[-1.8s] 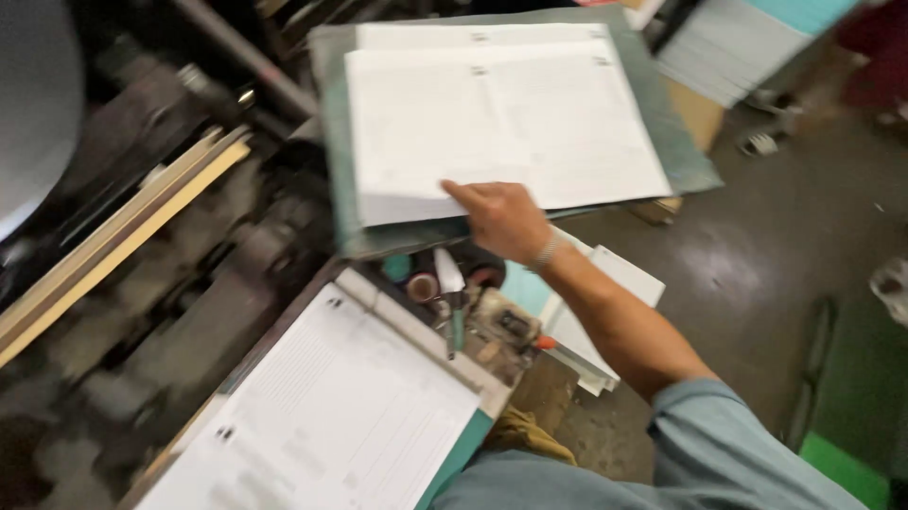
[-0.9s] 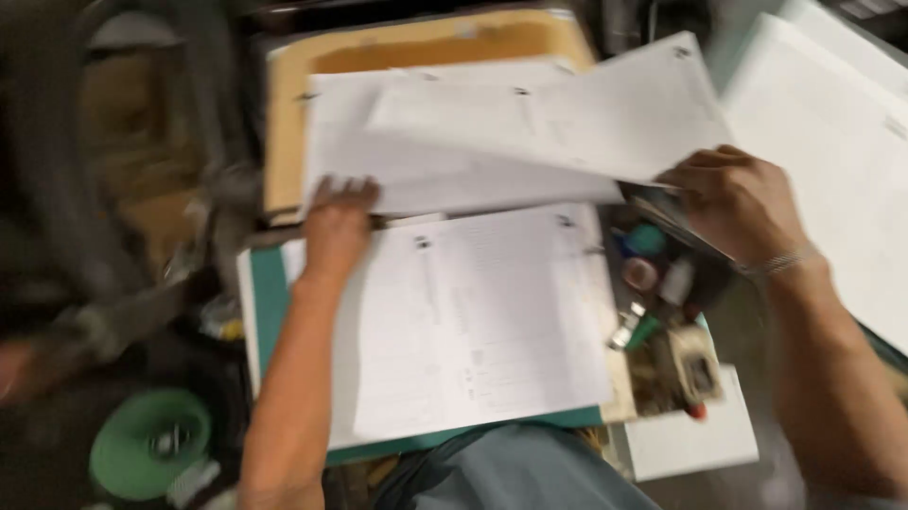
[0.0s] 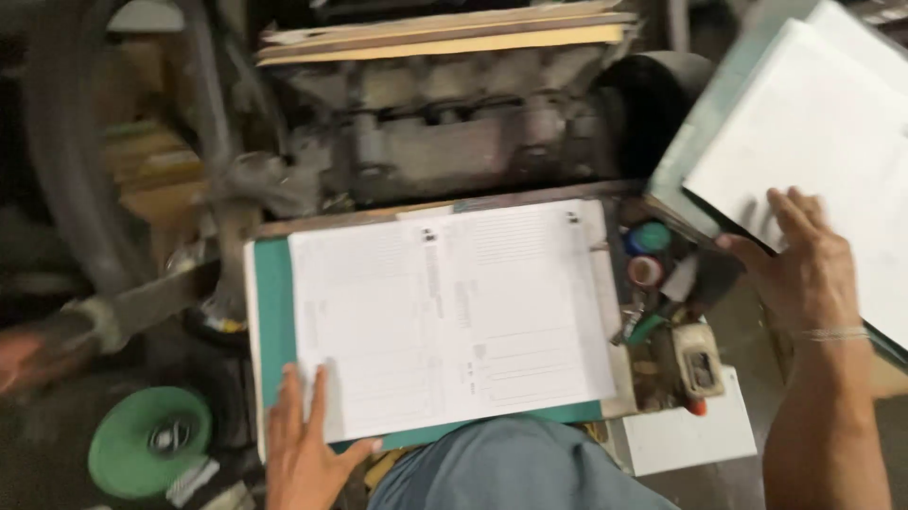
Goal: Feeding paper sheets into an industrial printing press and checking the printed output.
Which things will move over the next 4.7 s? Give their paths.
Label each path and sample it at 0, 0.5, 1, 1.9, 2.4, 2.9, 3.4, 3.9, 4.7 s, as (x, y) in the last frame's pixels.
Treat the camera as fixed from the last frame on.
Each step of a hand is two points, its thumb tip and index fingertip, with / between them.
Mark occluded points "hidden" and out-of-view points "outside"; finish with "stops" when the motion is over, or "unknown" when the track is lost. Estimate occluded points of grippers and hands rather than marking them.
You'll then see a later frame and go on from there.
printed form sheet: hidden hidden (415, 120) (461, 321) (461, 321) (461, 321) hidden hidden hidden
printed form sheet: (830, 177) (886, 221) (577, 122) hidden hidden (445, 92) (442, 327) (448, 334) (448, 334)
printed form sheet: hidden hidden hidden outside outside (633, 135) (460, 105) (450, 102) (429, 95)
printed form sheet: hidden hidden hidden hidden hidden hidden hidden (816, 195) (699, 190)
left hand: (374, 434)/(321, 361) (704, 308)/(749, 270) (374, 207)/(369, 169) (353, 406)/(320, 352) (723, 348)/(791, 285) (440, 205)/(414, 141) (362, 422)/(367, 387) (404, 449)/(383, 388) (464, 203)/(450, 154)
right hand: (728, 233)/(763, 194) (777, 249)/(768, 246) (696, 196)/(684, 192) (729, 231)/(771, 178) (789, 267)/(802, 245) (779, 235)/(752, 231) (579, 140)/(576, 126) (712, 268)/(752, 219) (804, 300)/(790, 297)

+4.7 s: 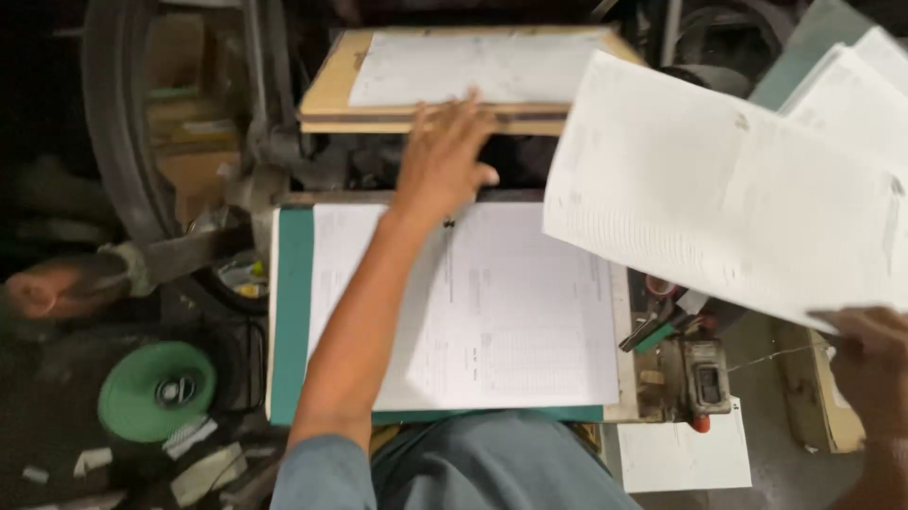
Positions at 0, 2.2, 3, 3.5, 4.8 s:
printed form sheet: (475, 68) (471, 304) hidden hidden hidden
printed form sheet: (731, 198) (443, 100) (481, 297) (481, 297) hidden
printed form sheet: hidden hidden (824, 165) outside (508, 80)
left hand: (496, 180)/(488, 129) (474, 171)/(475, 134) (393, 419)/(356, 351) (448, 372)/(419, 302) (395, 412)/(363, 345)

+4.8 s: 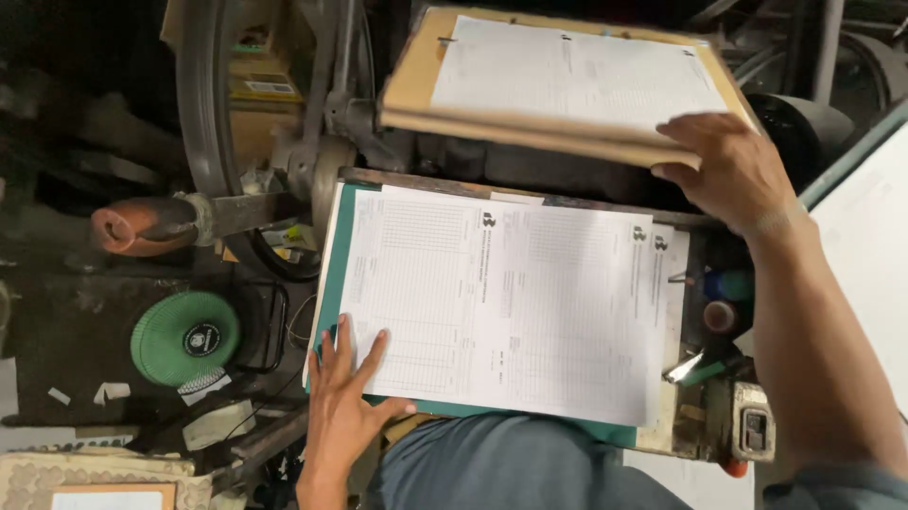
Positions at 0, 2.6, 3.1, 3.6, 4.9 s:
printed form sheet: (575, 78) (557, 263) (518, 269) (488, 284) (488, 284)
printed form sheet: hidden hidden hidden (873, 234) (758, 179)

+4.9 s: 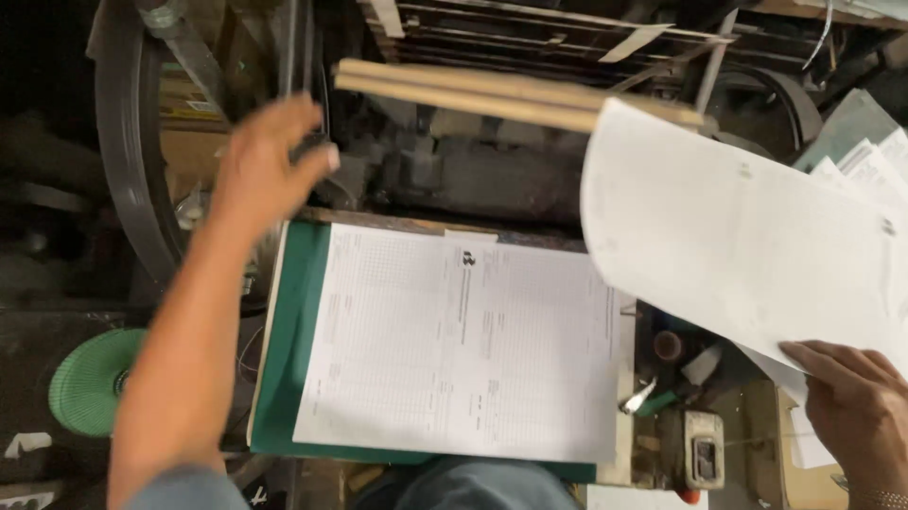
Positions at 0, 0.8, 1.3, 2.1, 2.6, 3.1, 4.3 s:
press lever with orange handle: hidden hidden (91, 299) (71, 282) (71, 282) (13, 337) (194, 32)
printed form sheet: (745, 248) (539, 133) (540, 138) (541, 148) (491, 342) (494, 362) (494, 362)
printed form sheet: hidden hidden outside (664, 205) (566, 135) hidden (569, 154)
printed form sheet: hidden hidden hidden (814, 432) (814, 432) (814, 342) (843, 286)
left hand: (332, 159)/(314, 111) (197, 108)/(115, 42) (265, 325)/(159, 316) (579, 255)/(581, 184) (392, 412)/(413, 383) (14, 350)/outside (314, 408)/(299, 380)
right hand: (808, 357)/(792, 354) (577, 212)/(573, 179) (862, 444)/(901, 418) unknown

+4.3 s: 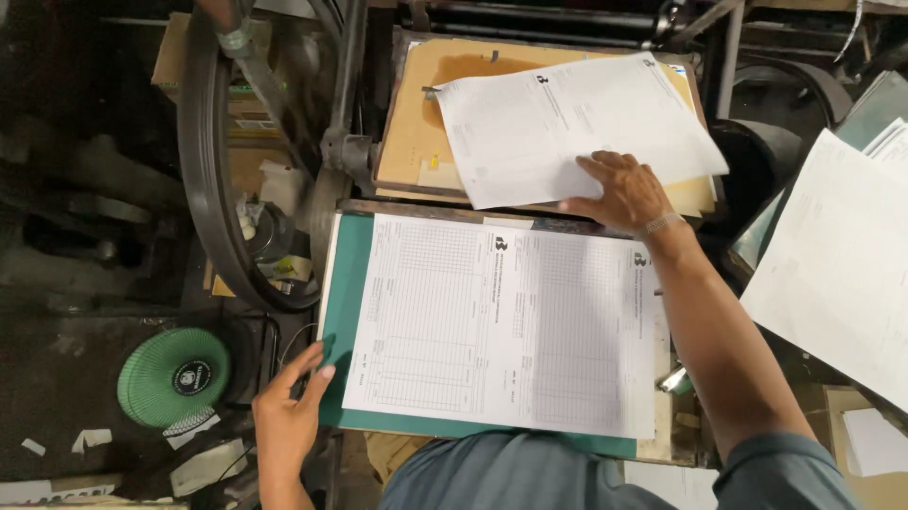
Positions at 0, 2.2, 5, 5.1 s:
green-handled ink knife: (692, 374) (692, 374) hidden outside
printed form sheet: (575, 130) outside (840, 311) (840, 311)
left hand: (330, 366)/(316, 342) (412, 384)/(377, 318) (381, 365)/(355, 356) (373, 341)/(334, 336)
right hand: (564, 204)/(585, 158) outside unknown

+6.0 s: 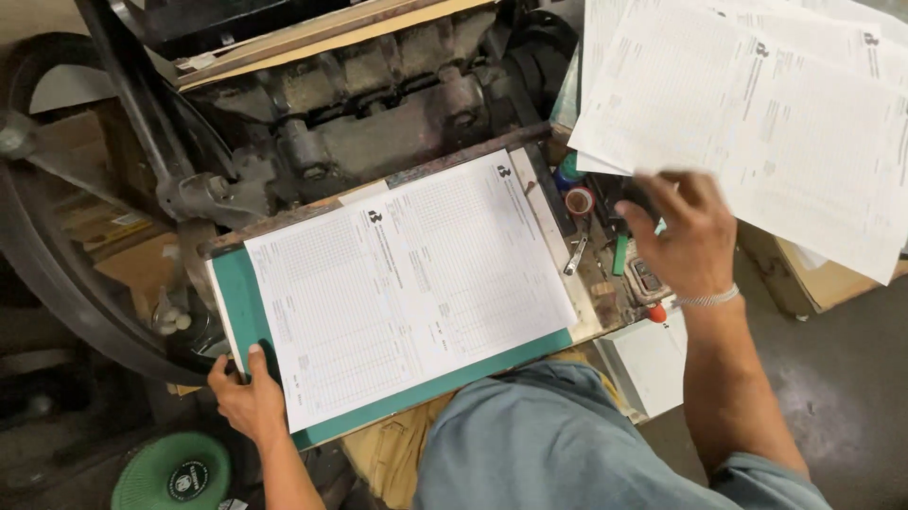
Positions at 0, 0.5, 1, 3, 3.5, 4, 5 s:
printed form sheet: (745, 135) (702, 108) (697, 125) (376, 78) (299, 67) (295, 66) (287, 62)
printed form sheet: hidden hidden hidden hidden hidden (672, 73) (523, 104)
left hand: (255, 349)/(221, 359) (239, 374)/(212, 372) (365, 421)/(288, 370) unknown
right hand: (619, 200)/(638, 176) (699, 163)/(696, 144) (707, 172)/(708, 167) (507, 104)/(501, 106) (423, 119)/(403, 89) (639, 145)/(636, 117) (639, 167)/(624, 165)

